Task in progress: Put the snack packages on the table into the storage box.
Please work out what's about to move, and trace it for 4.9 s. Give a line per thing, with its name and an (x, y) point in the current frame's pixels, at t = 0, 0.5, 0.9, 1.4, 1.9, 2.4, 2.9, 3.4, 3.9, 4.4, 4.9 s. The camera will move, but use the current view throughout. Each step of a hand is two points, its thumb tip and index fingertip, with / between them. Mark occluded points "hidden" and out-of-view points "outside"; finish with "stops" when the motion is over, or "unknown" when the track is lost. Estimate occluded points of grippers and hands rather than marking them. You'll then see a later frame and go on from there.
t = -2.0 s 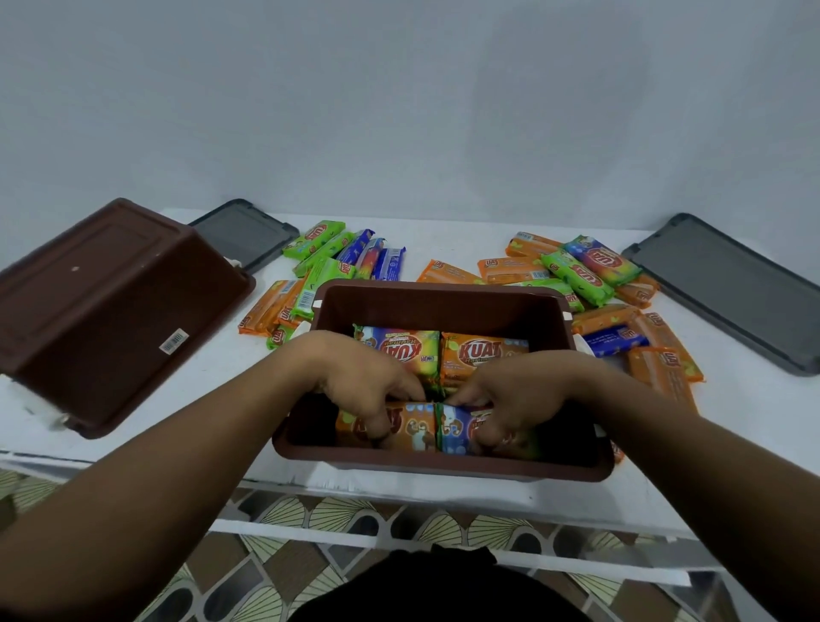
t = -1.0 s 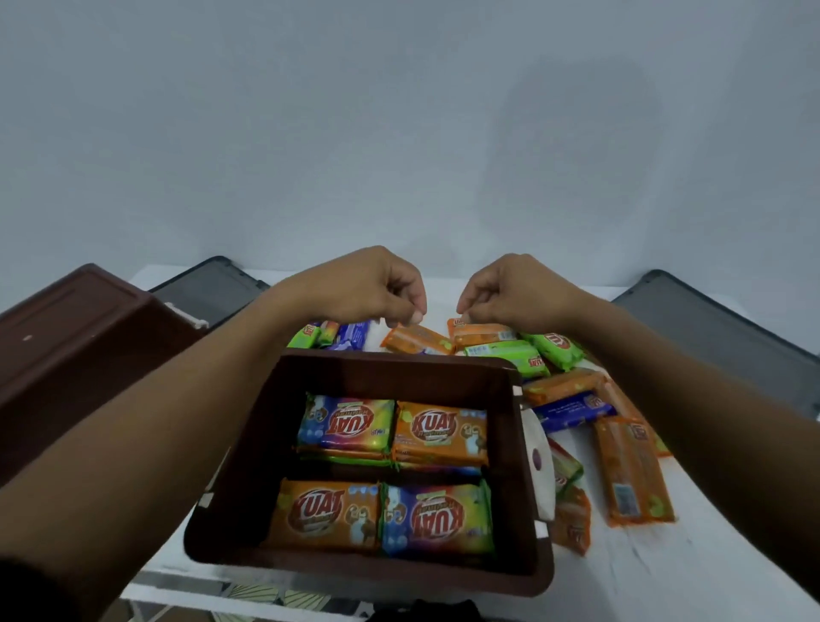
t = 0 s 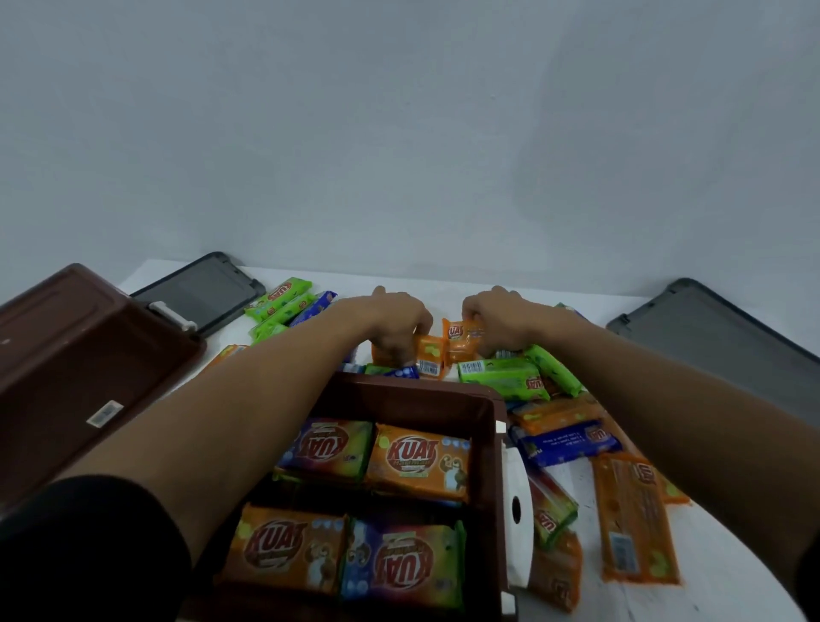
orange snack packet: (410, 354) (382, 306) (310, 368) (292, 443) (323, 451) (319, 441) (332, 441) stops
orange snack packet: (474, 339) (480, 299) (430, 383) (404, 453) (414, 463) (413, 450) stops
orange snack packet: (507, 318) (507, 318) (507, 318) (507, 318) (507, 318) (507, 318) (507, 318) (507, 318) (507, 318) (527, 318) (481, 316)
rainbow snack packet: (577, 339) (577, 339) (577, 339) (577, 339) (577, 339) (577, 339) (577, 339) (577, 339) (577, 339) (575, 334) (573, 316)
left hand: (413, 362)/(419, 339) (414, 324)/(388, 305) (328, 399)/(314, 347) (307, 485)/(301, 427) (336, 486)/(366, 422) (316, 468)/(311, 443) (316, 410)/(298, 406) (429, 325)/(412, 330) (494, 285)/(504, 286) (509, 329)/(509, 321) (493, 323)/(470, 322)
right hand: (478, 358)/(469, 326) (440, 310)/(464, 294) (411, 424)/(420, 370) (387, 499)/(389, 441) (385, 491)/(378, 429) (392, 474)/(397, 431) (395, 440)/(396, 425) (540, 299)/(538, 297) (581, 313)/(579, 314) (562, 348)/(577, 322) (567, 337)/(579, 308)

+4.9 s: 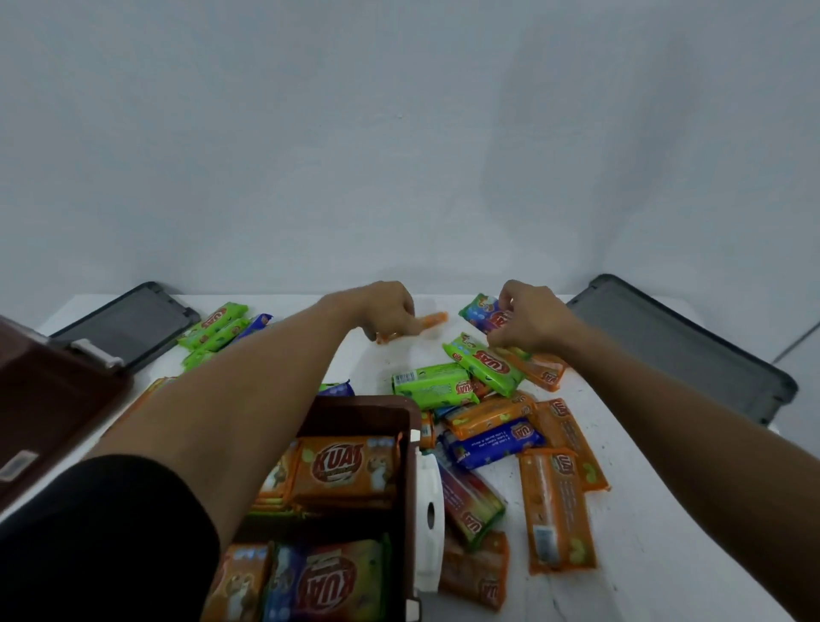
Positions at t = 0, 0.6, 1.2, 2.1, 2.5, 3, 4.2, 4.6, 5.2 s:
orange snack packet: (413, 326) (382, 370) (358, 335) (208, 545) (219, 561) (214, 578) stops
rainbow snack packet: (495, 319) (433, 333) (434, 329) (304, 560) (316, 586) (328, 590) stops
left hand: (422, 332)/(403, 332) (396, 365)/(370, 361) (349, 325)/(363, 322) (200, 526)/(230, 524) (224, 538)/(252, 542) (207, 604)/(263, 563) (220, 382)/(224, 378) (332, 355)/(332, 352) (423, 364)/(422, 357)
right hand: (490, 340)/(500, 311) (428, 357)/(437, 323) (433, 351)/(440, 318) (316, 605)/(281, 519) outside/(287, 537) (290, 613)/(318, 559) (288, 467)/(292, 450) (431, 349)/(429, 352) (487, 354)/(483, 351)

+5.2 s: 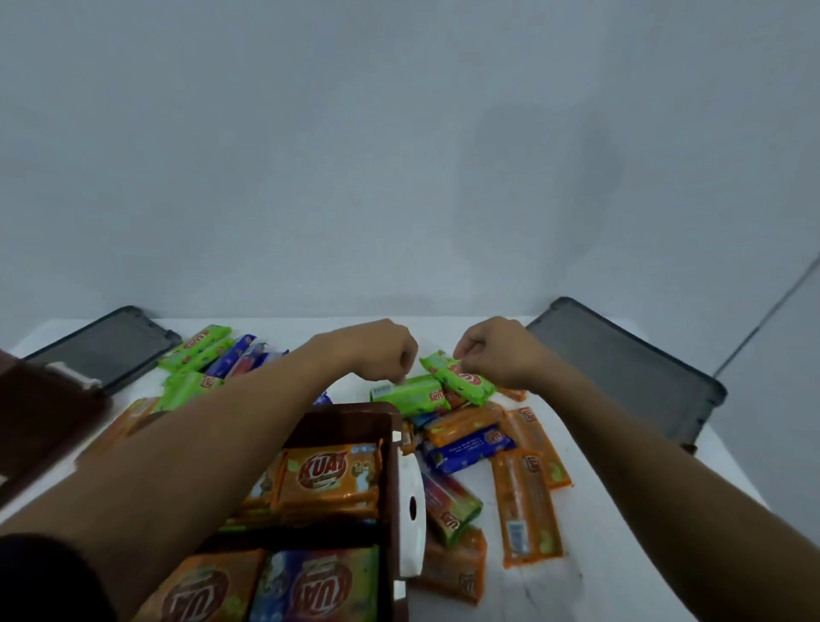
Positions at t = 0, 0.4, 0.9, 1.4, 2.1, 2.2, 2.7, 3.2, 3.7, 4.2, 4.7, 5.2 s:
green snack packet: (410, 396) (415, 396) (394, 363) (327, 348) (217, 429) (221, 433) (232, 468) (244, 472) (246, 466) (225, 475) (239, 471) (239, 471)
green snack packet: (457, 377) (449, 374) (457, 357) (411, 352) (347, 434) (347, 440) (326, 465) (331, 469) (332, 461) stops
left hand: (403, 376)/(402, 370) (421, 425)/(419, 374) (402, 361)/(399, 359) (356, 387)/(358, 337) (225, 470)/(257, 408) (229, 471)/(271, 396) (223, 501)/(256, 431) (241, 511)/(269, 434) (224, 509)/(203, 478) (239, 476)/(226, 471) (355, 357)/(363, 360) (442, 371)/(428, 367)
right hand: (461, 364)/(457, 361) (451, 402)/(453, 364) (466, 352)/(457, 354) (390, 400)/(387, 320) (310, 423)/(305, 417) (303, 430)/(299, 421) (285, 454)/(280, 446) (289, 461)/(275, 437) (309, 497)/(296, 460) (287, 495)/(286, 454) (437, 355)/(434, 357) (500, 360)/(493, 362)

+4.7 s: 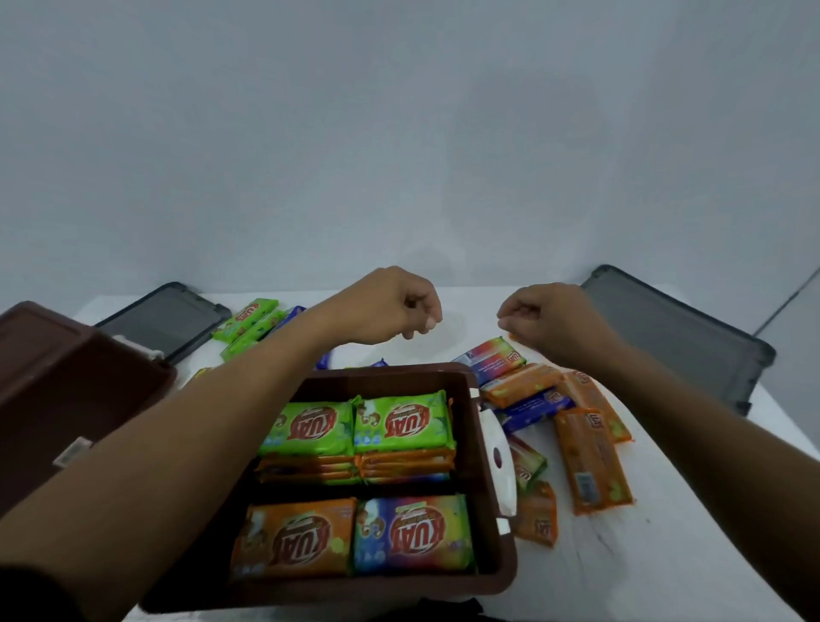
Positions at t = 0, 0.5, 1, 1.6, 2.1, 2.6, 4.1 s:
rainbow snack packet: (489, 359) (489, 359) (488, 362) (470, 310) (369, 337) (283, 464) (300, 527)
orange snack packet: (548, 341) (548, 341) (539, 335) (543, 323) (482, 339) (408, 470) (416, 516)
left hand: (425, 320)/(433, 323) (500, 335)/(484, 332) (509, 373)/(478, 354) (504, 313)/(487, 322) (420, 321)/(407, 356) (329, 493)/(333, 464) (315, 546)/(330, 520)
right hand: (503, 318)/(499, 320) (554, 325)/(547, 327) (536, 353)/(534, 322) (522, 315)/(527, 304) (452, 373)/(452, 338) (376, 524)/(375, 472) (379, 557)/(379, 529)

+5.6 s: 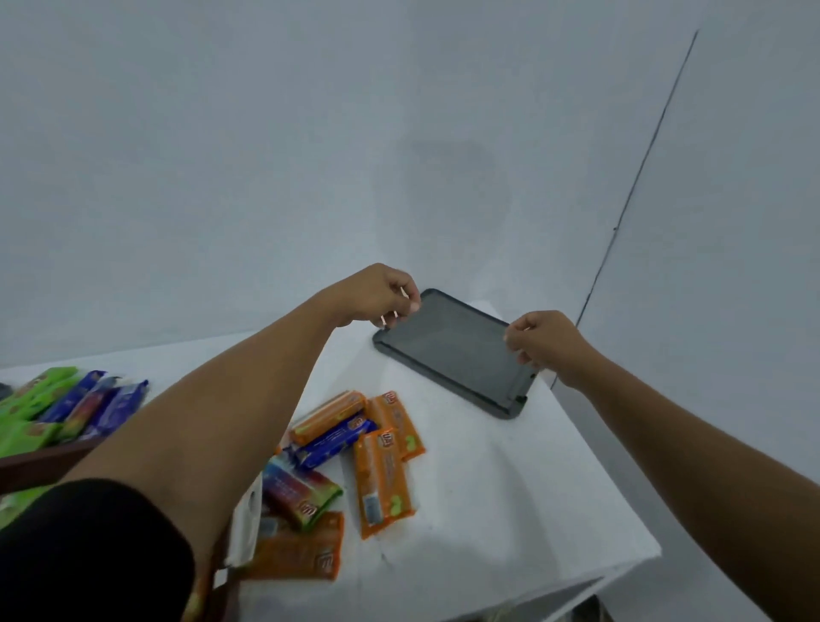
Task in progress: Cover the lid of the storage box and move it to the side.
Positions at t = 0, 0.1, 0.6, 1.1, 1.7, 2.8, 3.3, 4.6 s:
gray plastic lid: (457, 351) (457, 351) (463, 351) (437, 327) (296, 299) (45, 530) (52, 559) (36, 566)
left hand: (413, 308)/(413, 310) (417, 304)/(417, 310) (417, 329)/(396, 336) (348, 312)/(351, 314) (155, 311)/(160, 315) outside outside outside
right hand: (509, 341)/(510, 346) (520, 354)/(522, 355) (534, 386)/(529, 375) (517, 367)/(508, 355) (405, 302)/(403, 297) (212, 473)/(221, 455) (221, 498)/(253, 467) (194, 493)/(230, 518)

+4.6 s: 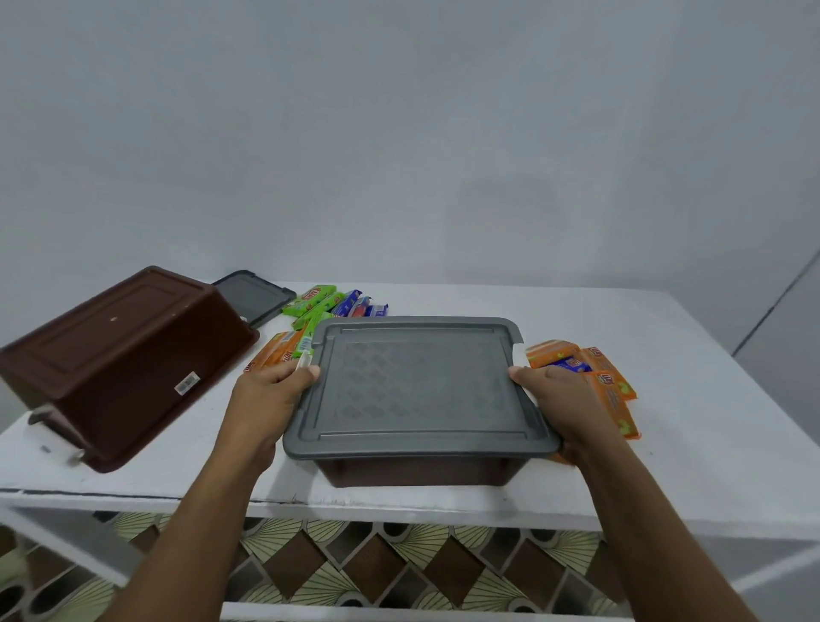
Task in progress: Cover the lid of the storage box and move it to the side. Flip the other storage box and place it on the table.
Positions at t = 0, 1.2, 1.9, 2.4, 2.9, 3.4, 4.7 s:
gray plastic lid: (420, 385) (421, 384) (485, 279) (511, 241) (502, 254) (504, 253) (414, 228)
brown storage box: (420, 459) (421, 459) (479, 351) (506, 295) (500, 301) (503, 301) (415, 268)
left hand: (318, 367)/(324, 363) (324, 340)/(326, 349) (391, 243)/(385, 265) (435, 219)/(425, 239) (438, 232)/(431, 258) (439, 230)/(432, 252) (93, 256)/(96, 250)
right hand: (513, 365)/(520, 395) (519, 349)/(511, 379) (576, 254)/(564, 279) (578, 222)/(571, 248) (558, 237)/(554, 260) (562, 232)/(558, 259) (202, 229)/(200, 227)

